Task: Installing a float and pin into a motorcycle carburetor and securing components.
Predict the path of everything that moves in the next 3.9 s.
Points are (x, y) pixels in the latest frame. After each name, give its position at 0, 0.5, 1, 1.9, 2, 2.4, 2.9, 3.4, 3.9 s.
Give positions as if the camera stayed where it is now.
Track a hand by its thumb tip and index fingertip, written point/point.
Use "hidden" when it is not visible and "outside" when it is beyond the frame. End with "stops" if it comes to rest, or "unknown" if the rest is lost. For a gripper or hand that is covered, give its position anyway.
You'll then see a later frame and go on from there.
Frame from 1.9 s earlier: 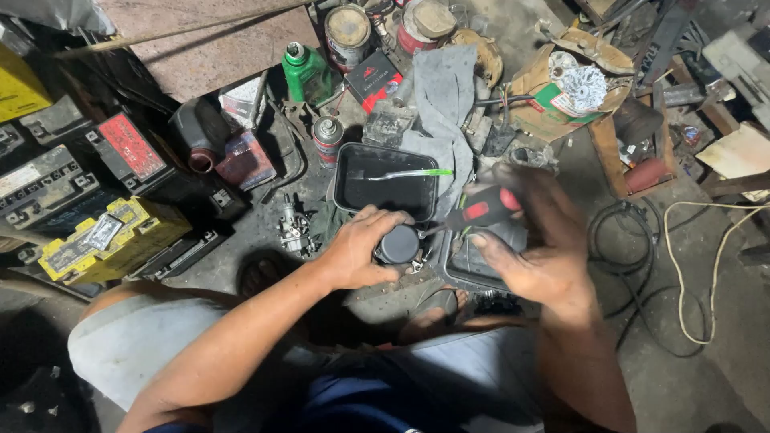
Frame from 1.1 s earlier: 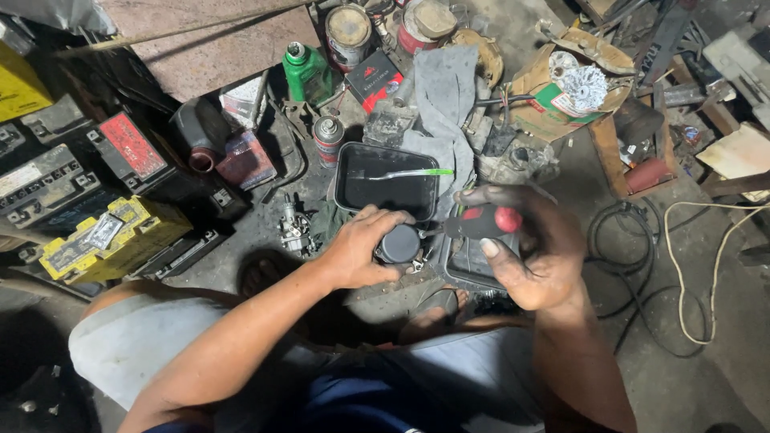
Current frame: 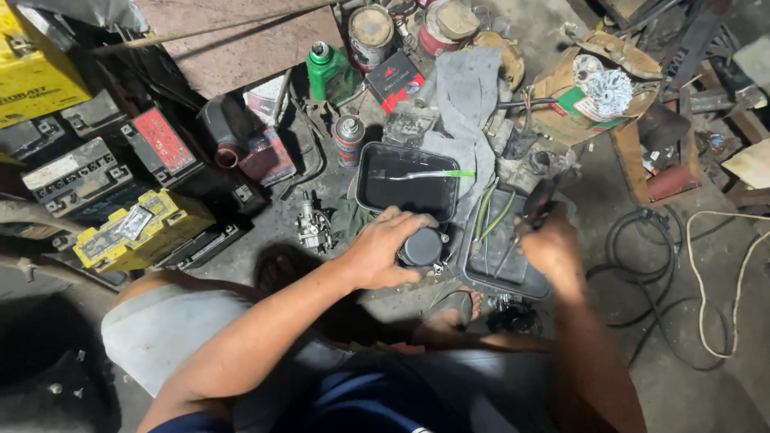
metal carburetor body: (427, 257) (427, 257) (427, 253) (428, 251) (429, 251) (429, 253) (428, 253) (426, 253) (402, 248)
round black carburetor cap: (421, 247) (419, 245) (421, 242) (422, 242) (422, 241) (421, 242) (421, 241) (420, 242) (408, 238)
right hand: (519, 221)/(540, 216) (507, 225)/(541, 214) (451, 241)/(449, 224) (447, 241)/(442, 228) (449, 238)/(443, 229) (451, 236)/(448, 222) (497, 252)/(499, 243) (484, 248)/(485, 231) (409, 259)/(412, 244)

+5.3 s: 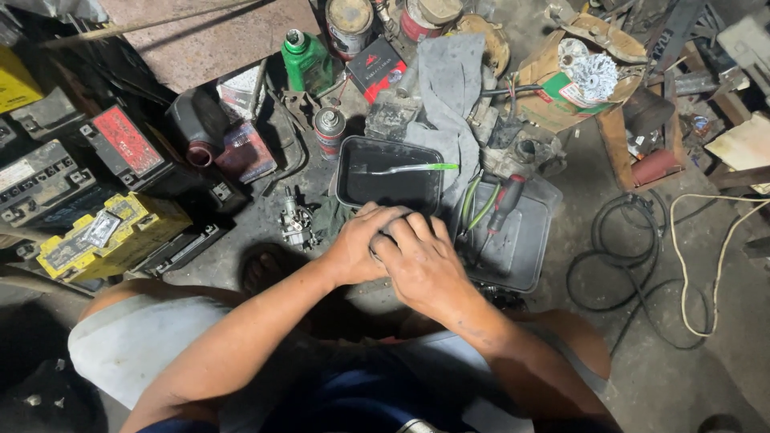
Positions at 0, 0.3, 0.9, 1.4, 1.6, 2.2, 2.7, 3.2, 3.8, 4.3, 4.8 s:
metal carburetor body: (377, 249) (376, 249) (378, 250) (409, 252) (410, 253) (407, 255) (401, 255) (396, 251) (393, 245) (392, 245) (406, 252)
round black carburetor cap: hidden hidden hidden (403, 238) (404, 239) (402, 239) (402, 240) (412, 237) (421, 233) (421, 233) (432, 224)
left hand: (411, 268)/(408, 211) (410, 267)/(408, 210) (411, 273)/(409, 213) (415, 274)/(412, 217) (414, 272)/(412, 215) (414, 276)/(410, 216) (412, 275)/(404, 213) (406, 268)/(404, 217) (409, 271)/(404, 218) (412, 272)/(410, 214) (407, 250)/(410, 231)
right hand: (385, 259)/(381, 250) (383, 263)/(383, 250) (389, 256)/(388, 244) (481, 251)/(480, 243) (474, 255)/(470, 253) (425, 252)/(420, 219) (402, 267)/(403, 223) (409, 262)/(411, 221) (419, 256)/(423, 212) (418, 255)/(423, 211) (436, 247)/(440, 198)

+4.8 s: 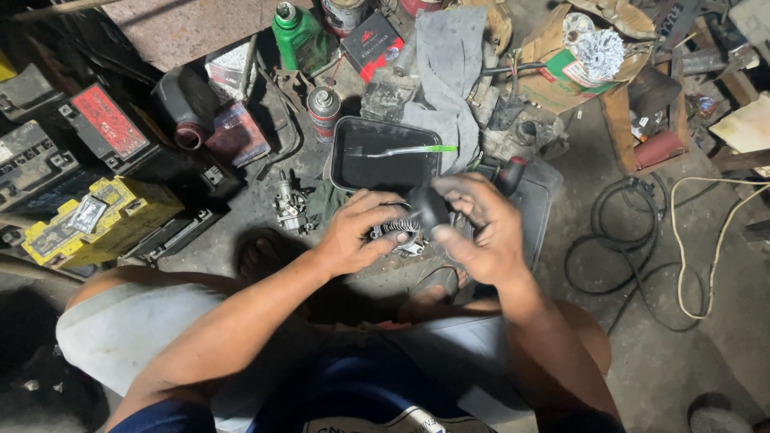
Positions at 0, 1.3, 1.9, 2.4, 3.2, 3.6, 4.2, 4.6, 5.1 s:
round black carburetor cap: (430, 208) (463, 200) (512, 198) (470, 231) hidden hidden (470, 241) stops
metal coil spring: (401, 226) (399, 225) (399, 226) (404, 226) (401, 223) (404, 224) (445, 213) (489, 204) (460, 223)
left hand: (404, 235)/(407, 215) (405, 236)/(405, 218) (406, 237)/(406, 219) (407, 236)/(407, 218) (407, 235)/(407, 217) (407, 236)/(406, 216) (407, 237)/(406, 218) (409, 238)/(405, 204) (412, 252)/(407, 199)
right hand: (433, 232)/(438, 181) (439, 230)/(497, 181) (507, 190)/(498, 188) (469, 226)/(482, 218) (418, 224)/(414, 209) (411, 230)/(408, 208) (438, 218)/(445, 192) (487, 208)/(497, 180) (470, 220)/(477, 201)

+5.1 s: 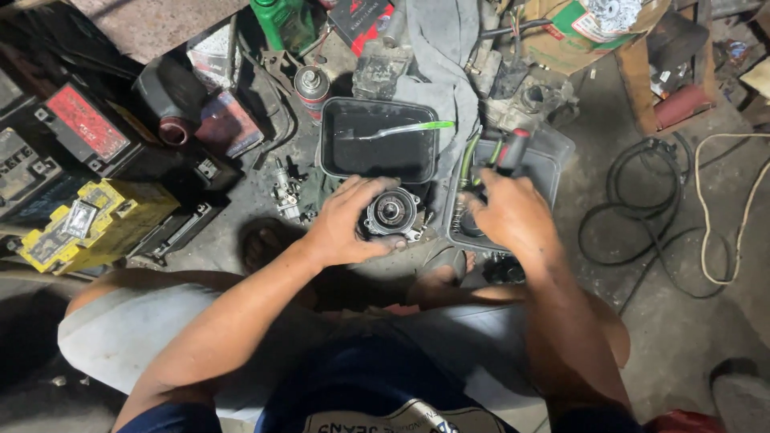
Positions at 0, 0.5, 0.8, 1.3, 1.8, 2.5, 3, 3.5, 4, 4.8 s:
metal carburetor body: (396, 221) (391, 222) (380, 222) (379, 221) (381, 219) (388, 211) stops
black diaphragm slide with needle: (391, 209) (387, 210) (388, 208) (391, 206) (397, 208) (445, 191) (487, 181) (476, 200) (473, 202) (455, 202)
right hand: (468, 202)/(476, 181) (420, 215)/(416, 197) (389, 246)/(392, 220) (383, 243)/(393, 218) (399, 234)/(397, 214) (440, 198)/(447, 184) (476, 187)/(491, 180) (469, 220)/(474, 203) (464, 206)/(481, 183) (448, 209)/(454, 187)

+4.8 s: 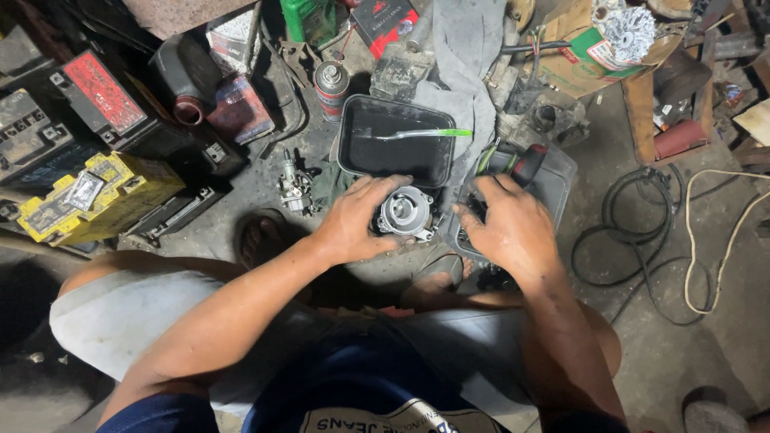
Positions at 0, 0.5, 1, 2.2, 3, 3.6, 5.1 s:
metal carburetor body: (405, 213) (405, 214) (405, 213) (406, 214) (405, 215) (409, 218) (407, 230)
left hand: (407, 241)/(408, 179) (409, 242)/(409, 180) (408, 242)/(408, 180) (408, 241)/(407, 180) (407, 250)/(413, 184) (404, 250)/(417, 186) (402, 263)/(403, 196)
right hand: (465, 215)/(471, 194) (457, 217)/(464, 191) (451, 218)/(460, 193) (453, 217)/(458, 189) (458, 218)/(459, 189) (458, 222)/(461, 191) (466, 199)/(469, 193)

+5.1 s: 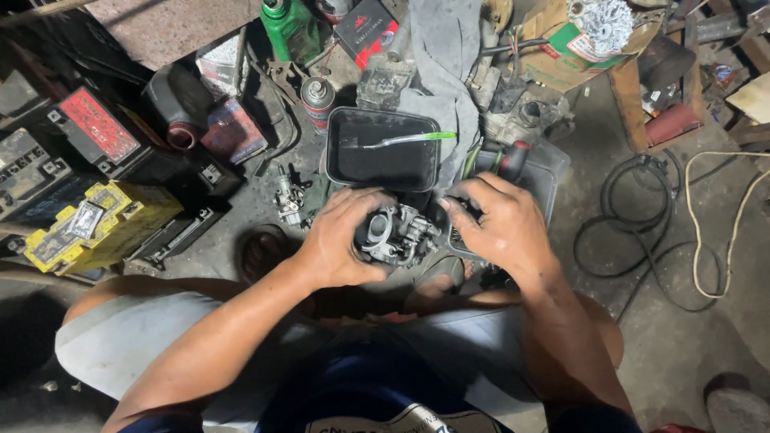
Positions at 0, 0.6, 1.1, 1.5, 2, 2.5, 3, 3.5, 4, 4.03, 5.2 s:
metal carburetor body: (395, 235) (398, 227) (397, 218) (401, 220) (404, 222) (396, 222) stops
left hand: (393, 267)/(388, 202) (383, 200)/(379, 214) (368, 190)/(388, 232) (368, 192)/(392, 233) (353, 216)/(354, 212) (354, 245)/(353, 203) (362, 269)/(372, 207) (381, 265)/(377, 200) (385, 265)/(384, 203) stops
right hand: (450, 200)/(452, 193) (437, 216)/(433, 195) (420, 238)/(421, 180) (417, 242)/(426, 188) (413, 243)/(421, 191) (393, 250)/(413, 205) (390, 240)/(411, 207) (383, 243)/(409, 206) (452, 185)/(479, 173) (463, 181)/(490, 168) (491, 175)/(523, 169)

